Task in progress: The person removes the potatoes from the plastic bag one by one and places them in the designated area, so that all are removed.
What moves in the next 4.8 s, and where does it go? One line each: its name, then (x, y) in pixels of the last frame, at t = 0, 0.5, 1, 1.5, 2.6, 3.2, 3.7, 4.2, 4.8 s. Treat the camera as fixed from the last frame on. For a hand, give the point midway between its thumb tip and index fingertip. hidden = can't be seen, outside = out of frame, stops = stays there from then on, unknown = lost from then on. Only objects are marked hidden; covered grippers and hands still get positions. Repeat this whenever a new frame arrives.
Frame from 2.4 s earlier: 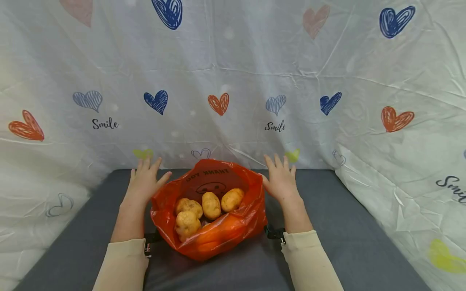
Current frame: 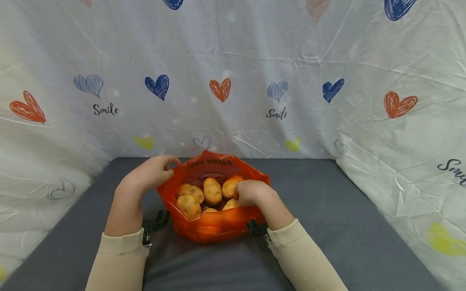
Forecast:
yellow potato: (232, 206) (232, 207) (232, 202) (230, 191) (256, 167) (278, 158) (287, 159) (289, 166) (288, 174)
right hand: (241, 202) (236, 206) (235, 200) (230, 189) (258, 164) (281, 154) (290, 155) (291, 164) (291, 170)

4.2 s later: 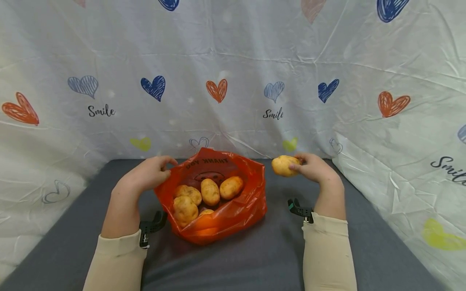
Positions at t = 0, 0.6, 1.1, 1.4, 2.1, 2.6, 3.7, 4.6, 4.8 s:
yellow potato: (286, 166) (286, 174) (283, 180) (280, 183) stops
right hand: (289, 163) (289, 170) (285, 176) (282, 179) (284, 179) (283, 165) (237, 169) (206, 219) (204, 222)

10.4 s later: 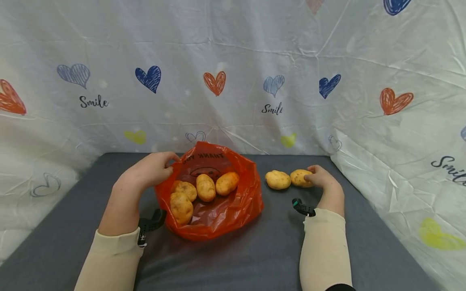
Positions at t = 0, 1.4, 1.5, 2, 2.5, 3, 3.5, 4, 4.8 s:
right hand: (306, 173) (259, 153) (248, 155) (216, 173) (221, 184) (229, 181) (231, 180) (230, 184) (225, 182)

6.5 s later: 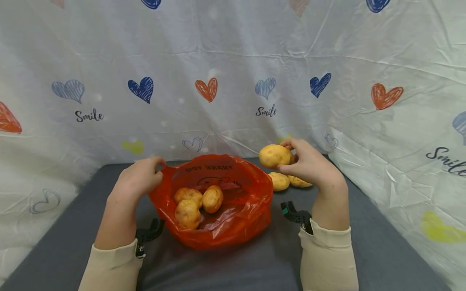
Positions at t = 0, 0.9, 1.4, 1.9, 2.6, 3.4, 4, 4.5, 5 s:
yellow potato: (276, 156) (283, 199) stops
yellow potato: (187, 215) (187, 215) (187, 215) (187, 215) (187, 215) (187, 215) (192, 217) (192, 217) (197, 207)
left hand: (161, 170) (166, 171) (167, 171) (170, 172) (168, 171) (173, 173) stops
right hand: (277, 159) (284, 198) (282, 198) (282, 192) (261, 154) (209, 183) (196, 205) (192, 211) (198, 205)

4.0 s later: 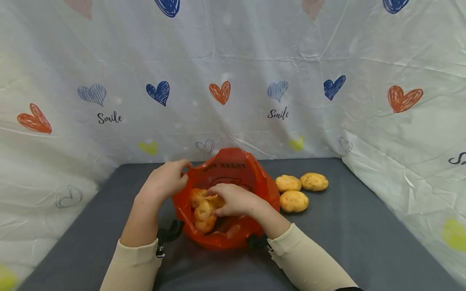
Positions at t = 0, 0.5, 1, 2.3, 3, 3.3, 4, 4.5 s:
yellow potato: (205, 216) (206, 216) (211, 206) (247, 174) (271, 171) (288, 170) (315, 177) (326, 186)
right hand: (208, 204) (205, 210) (211, 205) (253, 173) (278, 170) (294, 168) (319, 171) (329, 183)

